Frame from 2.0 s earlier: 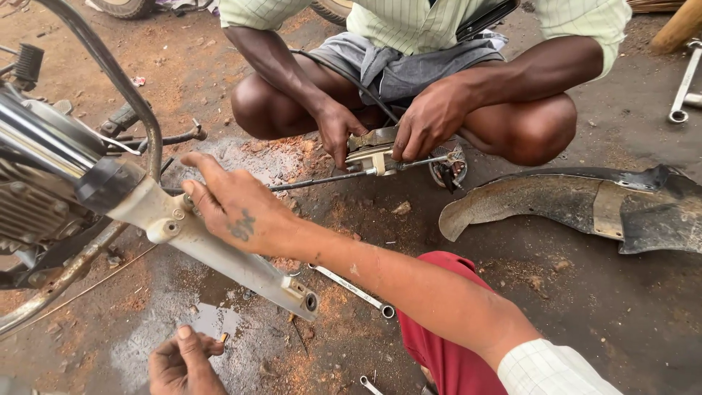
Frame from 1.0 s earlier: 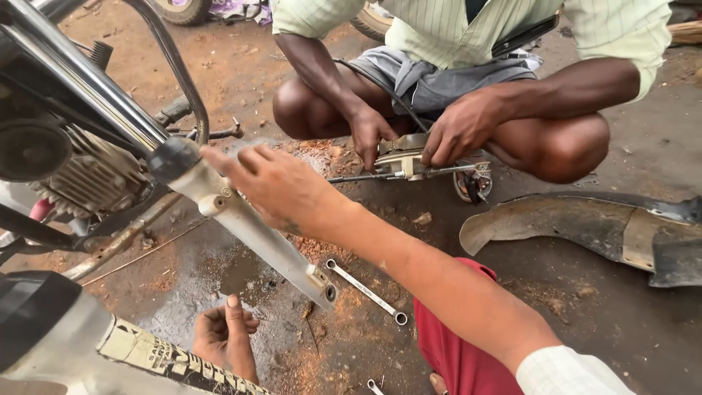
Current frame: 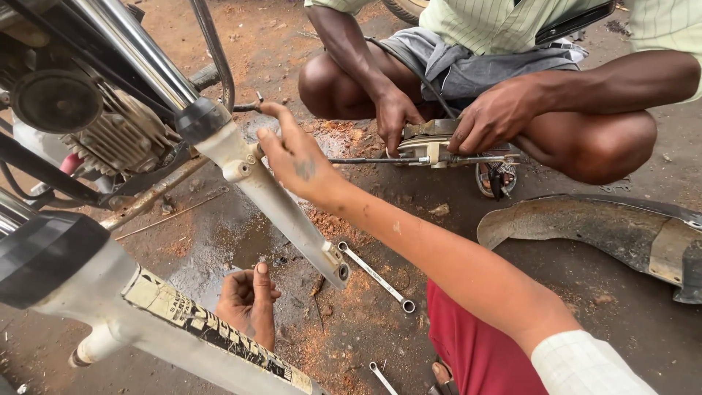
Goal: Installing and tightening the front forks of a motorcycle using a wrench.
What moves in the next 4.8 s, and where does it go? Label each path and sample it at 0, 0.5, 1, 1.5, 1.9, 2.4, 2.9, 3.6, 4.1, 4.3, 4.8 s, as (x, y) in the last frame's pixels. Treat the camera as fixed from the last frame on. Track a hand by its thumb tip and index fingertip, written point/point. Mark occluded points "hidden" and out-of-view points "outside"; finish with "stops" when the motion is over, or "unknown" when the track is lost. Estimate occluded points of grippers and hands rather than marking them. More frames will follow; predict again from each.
small metal bolt: (259, 150) (246, 155) (255, 146) (263, 138) (268, 133) (252, 140) (252, 141) (252, 143) (242, 150) (255, 141) (257, 141)
left hand: (261, 266)/(262, 277) (285, 267)/(276, 280) (298, 265)/(285, 279) (299, 263)/(288, 273) (305, 258)/(294, 270) (301, 268)/(287, 278) (310, 269)/(295, 282) (306, 270)/(292, 277) stops
right hand: (262, 138)/(262, 102) (250, 162)/(216, 116) (256, 170)/(232, 128) (270, 154)/(249, 100) (267, 115)/(267, 84) (272, 144)/(233, 104) (259, 141)/(249, 99) (257, 131)/(254, 91) (252, 143)/(224, 111) (253, 122)/(255, 97) (257, 126)/(252, 92)

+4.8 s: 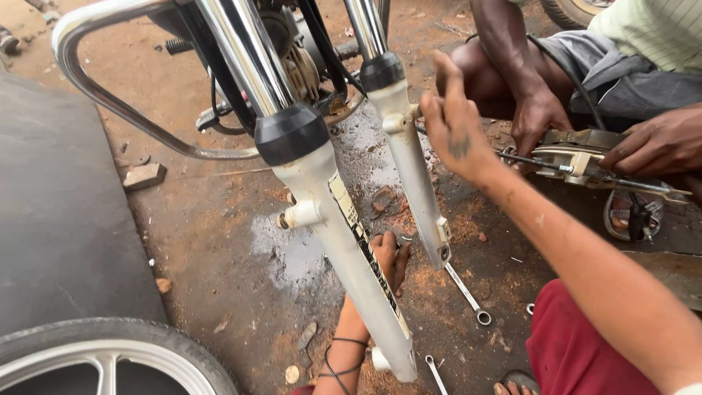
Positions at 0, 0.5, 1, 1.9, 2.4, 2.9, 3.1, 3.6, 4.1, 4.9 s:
small metal bolt: hidden hidden hidden hidden (437, 162) (419, 110) (415, 113) (416, 111) (411, 107) hidden
left hand: (404, 245)/(388, 249) (398, 251)/(388, 244) (403, 244)/(389, 249) (409, 216)/(408, 210) (428, 166)/(429, 133) (412, 130)/(409, 105) (414, 128)/(410, 106) (414, 128)/(411, 107) (413, 123)/(410, 103) (408, 125)/(402, 107)
right hand: (423, 96)/(428, 64) (429, 113)/(413, 70) (425, 106)/(428, 63) (437, 146)/(433, 107) (447, 168)/(442, 126) (429, 114)/(438, 81) (421, 116)/(428, 94) (417, 117)/(425, 101) (419, 116)/(407, 81) (411, 112)/(399, 82)

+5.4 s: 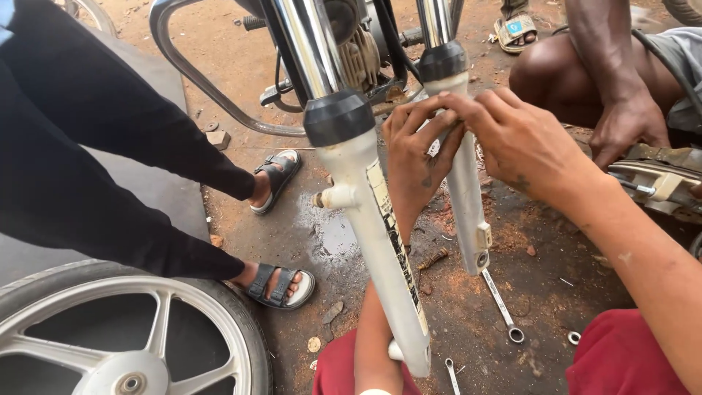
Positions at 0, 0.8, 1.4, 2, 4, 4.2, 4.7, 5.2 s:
silver double ring wrench: (453, 379) (453, 379) (453, 379) (453, 379) outside (480, 352) (552, 136) (610, 311)
left hand: (461, 129)/(459, 108) (461, 125)/(455, 100) (459, 127)/(454, 102) (462, 124)/(448, 98) (465, 125)/(464, 115) (462, 123)/(468, 105) (474, 128)/(475, 109) (472, 127)/(471, 110)
right hand: (479, 136)/(449, 87) (467, 101)/(476, 62) (474, 122)/(453, 80) (481, 137)/(454, 81) (440, 382)/(443, 350) (475, 350)/(473, 339) (546, 135)/(528, 131) (491, 301)/(491, 280)

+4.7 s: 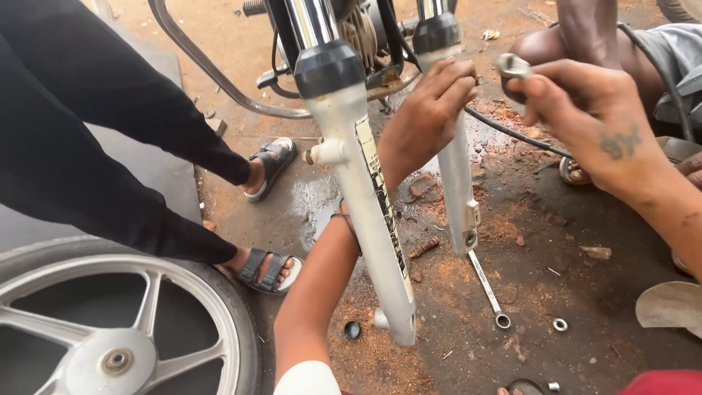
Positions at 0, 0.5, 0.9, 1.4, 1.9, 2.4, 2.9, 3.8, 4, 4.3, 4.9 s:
silver double ring wrench: (537, 77) (594, 265) (519, 294) (504, 290) (516, 278) (512, 277) (530, 276) (536, 269) (535, 269) (538, 268) (540, 266)
left hand: (469, 98)/(470, 79) (466, 96)/(465, 80) (489, 99)/(474, 86) (494, 86)/(491, 72) (486, 97)/(481, 86) (516, 94)/(499, 75) (489, 89)/(489, 75) (498, 96)/(491, 65) (490, 81)/(495, 64) (499, 101)/(505, 61) (498, 108)/(499, 67)
right hand: (535, 93)/(519, 94) (484, 264)/(484, 246) (463, 349)/(471, 330) (458, 354)/(470, 335) (465, 333)/(471, 317) (465, 330)/(473, 316) (478, 329)/(484, 314) (483, 321)/(493, 306) (484, 321)/(491, 305) (484, 319)/(493, 303) (486, 312)/(499, 300)

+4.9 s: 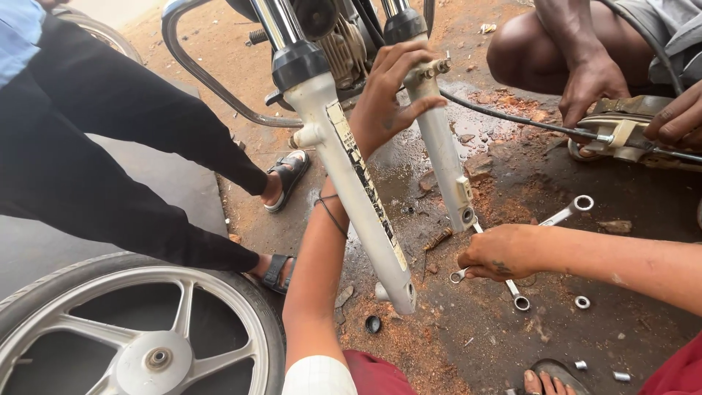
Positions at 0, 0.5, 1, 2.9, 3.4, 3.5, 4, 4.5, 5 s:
silver double ring wrench: (523, 238) (524, 237) (526, 236) (540, 259) (546, 255) (549, 255) (540, 185) (501, 25) (484, 28)
small metal bolt: (429, 72) (434, 69) (439, 66) hidden hidden hidden hidden (423, 59) (427, 64)
left hand: (442, 96)/(436, 62) (436, 80)/(439, 67) (444, 75)/(434, 61) unknown
right hand: (467, 280)/(481, 269) (466, 280)/(479, 268) (468, 275)/(476, 266) (478, 296)/(484, 287) (483, 292)/(489, 287) (486, 293)/(492, 288) (468, 223)/(483, 219) (444, 51)/(453, 52) (447, 63)/(438, 40)

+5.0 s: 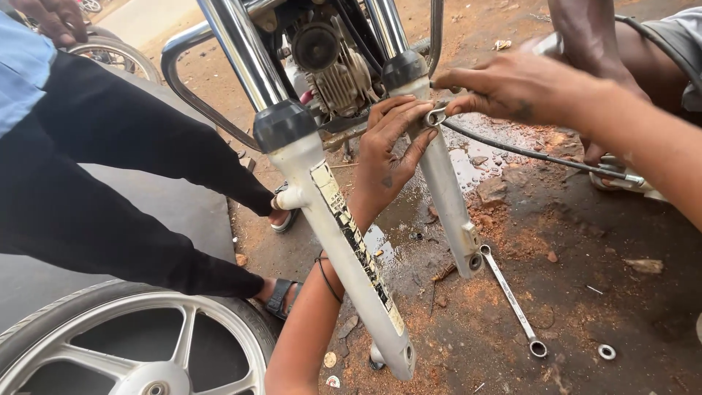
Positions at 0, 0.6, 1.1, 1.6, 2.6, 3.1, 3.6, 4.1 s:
silver double ring wrench: (494, 81) (438, 196) (384, 194) (498, 104) (517, 127) (518, 129) (491, 88) (456, 165)
small metal bolt: (432, 118) (431, 117) (422, 122) (414, 119) (416, 125) (418, 128) stops
left hand: (435, 135)/(432, 104) (429, 134)/(430, 100) (434, 135)/(427, 107) (423, 131)/(412, 109) (420, 135)/(421, 109) (415, 133)/(416, 113) (420, 145)/(423, 92) (419, 139)/(427, 111)
right hand: (454, 117)/(444, 90) (444, 206)/(439, 196) (382, 170)/(376, 192) (480, 94)/(456, 106) (492, 127)/(484, 134) (495, 128)/(484, 126) (466, 105)/(453, 93) (450, 159)/(435, 144)

